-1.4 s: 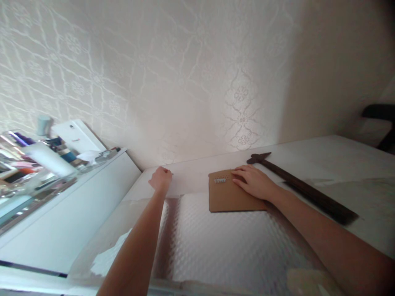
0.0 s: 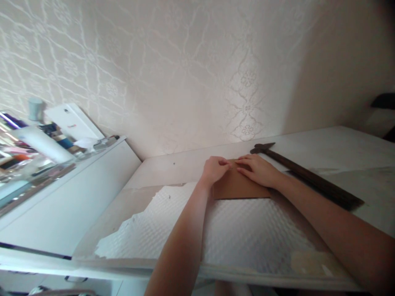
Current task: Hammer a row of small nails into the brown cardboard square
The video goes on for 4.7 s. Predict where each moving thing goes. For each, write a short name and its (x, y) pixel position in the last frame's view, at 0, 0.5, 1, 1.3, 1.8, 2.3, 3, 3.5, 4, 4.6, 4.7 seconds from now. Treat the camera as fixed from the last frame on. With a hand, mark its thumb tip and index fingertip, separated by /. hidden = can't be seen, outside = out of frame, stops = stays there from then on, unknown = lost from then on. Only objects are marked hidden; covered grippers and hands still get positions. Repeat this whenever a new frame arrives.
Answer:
hammer with dark wooden handle: (296, 169) (296, 169) (296, 169) (296, 169) (296, 169) (296, 169) (296, 169) (296, 166) (289, 154) (277, 153) (277, 153)
right hand: (238, 169)/(234, 165) (238, 169)/(234, 165) (238, 169)/(234, 165) (238, 169)/(234, 165) (237, 169)/(233, 165) (237, 169)/(233, 166) (238, 169)/(233, 166) (270, 157)/(274, 151) (266, 151)/(258, 142) (257, 156)/(246, 152) (255, 156)/(245, 153)

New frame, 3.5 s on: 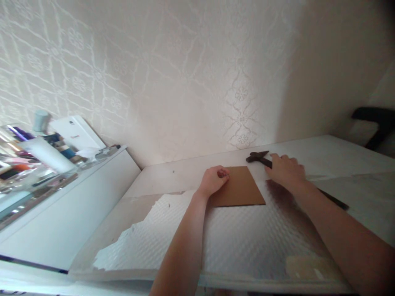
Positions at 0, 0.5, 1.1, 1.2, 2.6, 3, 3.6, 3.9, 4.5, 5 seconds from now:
hammer with dark wooden handle: (289, 173) (281, 163) (269, 163) stops
right hand: (265, 164)/(269, 159) (260, 159)/(253, 151) (252, 164)/(242, 161) (251, 164)/(241, 161) (250, 164)/(241, 162) (251, 165)/(241, 164) (251, 165)/(240, 163) stops

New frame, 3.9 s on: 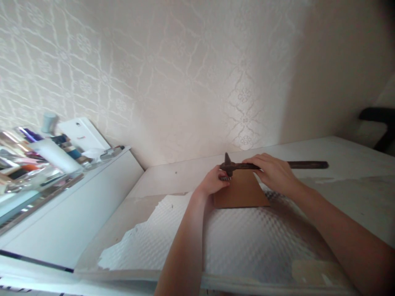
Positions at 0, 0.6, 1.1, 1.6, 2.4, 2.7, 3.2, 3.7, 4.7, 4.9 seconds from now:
left hand: (229, 186)/(229, 171) (230, 186)/(229, 172) (230, 185)/(229, 172) (230, 185)/(229, 172) (220, 162)/(228, 169) (229, 173)/(227, 169) (231, 180)/(227, 169) stops

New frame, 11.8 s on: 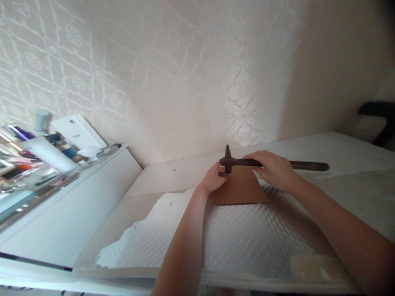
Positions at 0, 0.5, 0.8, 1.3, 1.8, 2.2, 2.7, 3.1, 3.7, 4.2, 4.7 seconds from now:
hammer with dark wooden handle: (272, 164) (270, 161) (271, 161) (272, 164) (293, 168) (292, 173) (292, 177) stops
small metal nail: (174, 170) (174, 170) (174, 170) (174, 170) (174, 170) (174, 170) (174, 170) (175, 169) (175, 168) (212, 157) (228, 167)
left hand: (227, 180)/(229, 168) (227, 179)/(230, 167) (227, 179)/(229, 168) (227, 180)/(230, 167) (207, 165)/(211, 163) (204, 169)/(207, 165) (207, 170)/(210, 167) (189, 166)/(190, 163) (174, 171)/(174, 171) (211, 153)/(211, 153) (226, 164)/(227, 165)
right hand: (254, 163)/(244, 161) (254, 162)/(244, 159) (253, 163)/(244, 160) (254, 165)/(244, 161) (270, 161)/(270, 151) (272, 164)/(272, 158) (231, 181)/(233, 168) (232, 181)/(231, 170) stops

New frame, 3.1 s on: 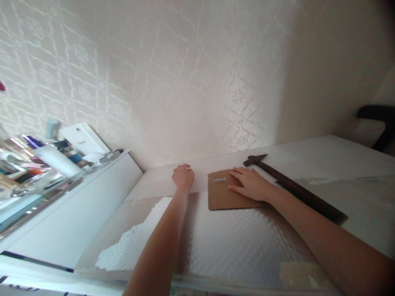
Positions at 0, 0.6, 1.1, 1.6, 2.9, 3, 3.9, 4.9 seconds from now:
hammer with dark wooden handle: (288, 183) (288, 183) (288, 183) (288, 183) (288, 183) (288, 183) (290, 178) (270, 168)
small metal nail: (173, 174) (174, 173) (207, 163) (223, 172) (227, 178) stops
left hand: (188, 171)/(189, 168) (174, 175)/(173, 175) (208, 158)/(209, 158) (223, 169)/(224, 170) (228, 178)/(230, 176) (228, 178)/(230, 176) (229, 178)/(229, 177) (229, 180)/(227, 176)
right hand: (228, 186)/(229, 174) (228, 186)/(228, 175) (228, 186)/(228, 175) (229, 187)/(229, 176) (230, 187)/(226, 173) (230, 187)/(226, 173) (269, 167)/(268, 162) (252, 166)/(244, 160)

